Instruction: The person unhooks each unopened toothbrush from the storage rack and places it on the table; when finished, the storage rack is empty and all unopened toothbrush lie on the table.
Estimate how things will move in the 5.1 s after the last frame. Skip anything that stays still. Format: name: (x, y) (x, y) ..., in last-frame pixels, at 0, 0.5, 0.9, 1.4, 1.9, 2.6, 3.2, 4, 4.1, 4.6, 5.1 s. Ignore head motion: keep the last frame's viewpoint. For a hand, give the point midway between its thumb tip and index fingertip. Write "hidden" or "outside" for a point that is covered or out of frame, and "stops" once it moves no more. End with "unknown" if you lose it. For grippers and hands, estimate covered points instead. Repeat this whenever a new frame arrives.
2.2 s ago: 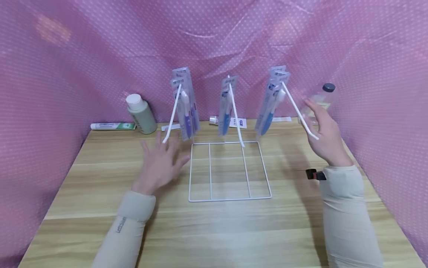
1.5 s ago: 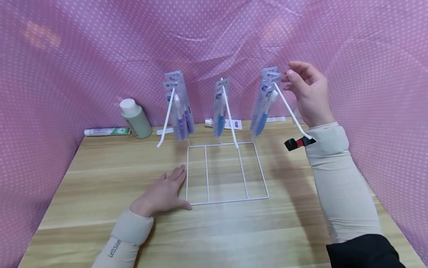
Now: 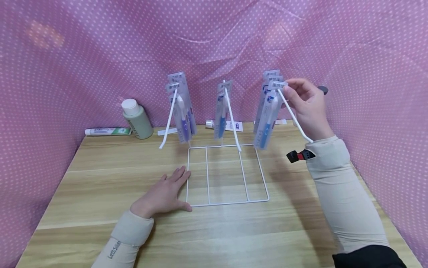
packaged blue toothbrush: (269, 119) (272, 125) (278, 140) (286, 158) (296, 173) (308, 178) (302, 167) (286, 167) (287, 168) (286, 168) (283, 168)
right hand: (280, 86) (281, 95) (287, 107) (299, 122) (311, 136) (322, 138) (299, 127) (276, 140) stops

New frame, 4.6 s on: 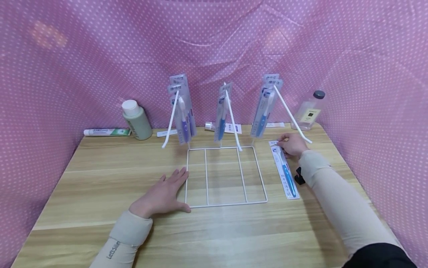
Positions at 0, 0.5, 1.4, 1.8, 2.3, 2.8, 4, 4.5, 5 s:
packaged blue toothbrush: (265, 110) (265, 110) (265, 110) (265, 111) (262, 117) (270, 132) (289, 166) (297, 178) (304, 178)
right hand: (274, 143) (275, 142) (283, 74) (277, 80) (275, 87) (280, 96) (295, 127) (301, 134) (311, 135)

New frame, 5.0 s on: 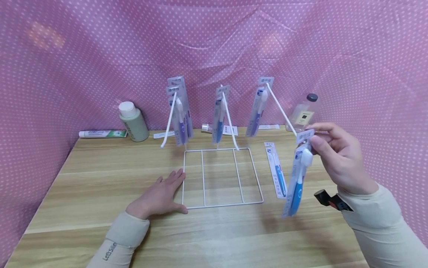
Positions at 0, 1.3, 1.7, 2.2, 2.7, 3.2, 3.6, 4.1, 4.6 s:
packaged blue toothbrush: (298, 176) (299, 163) (292, 166) (289, 167) (286, 167) stops
right hand: (305, 135) (292, 134) (284, 140) (280, 142) (278, 143) (278, 135) (276, 91) (271, 75) (265, 82)

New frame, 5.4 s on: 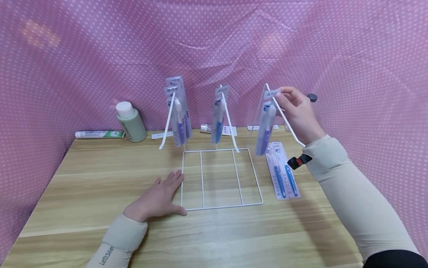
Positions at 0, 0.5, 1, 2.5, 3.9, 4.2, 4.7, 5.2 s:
packaged purple toothbrush: (267, 125) (280, 146) (290, 166) (320, 160) (297, 168) stops
right hand: (272, 95) (281, 112) (293, 133) (315, 119) (285, 141) (285, 142) (286, 138) (264, 104)

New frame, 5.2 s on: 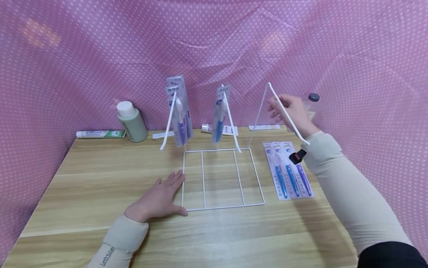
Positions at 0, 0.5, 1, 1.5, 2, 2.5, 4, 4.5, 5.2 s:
packaged blue toothbrush: (219, 115) (219, 115) (219, 115) (219, 116) (220, 120) (224, 141) (236, 176) (238, 181) (276, 197)
right hand: (266, 103) (240, 91) (235, 80) (227, 82) (223, 92) (226, 108) (236, 146) (238, 148) (280, 161)

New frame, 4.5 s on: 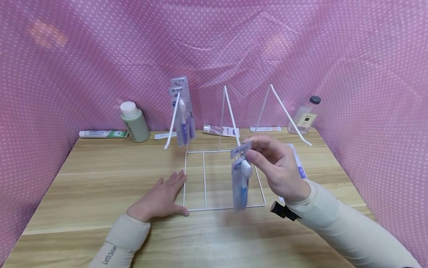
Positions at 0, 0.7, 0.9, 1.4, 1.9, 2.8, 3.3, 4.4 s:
packaged blue toothbrush: (241, 180) (278, 196) (309, 191) (338, 167) (321, 171) (312, 171) (312, 171) (299, 161)
right hand: (242, 148) (282, 161) (315, 149) (327, 128) (310, 141) (300, 146) (300, 146) (208, 137)

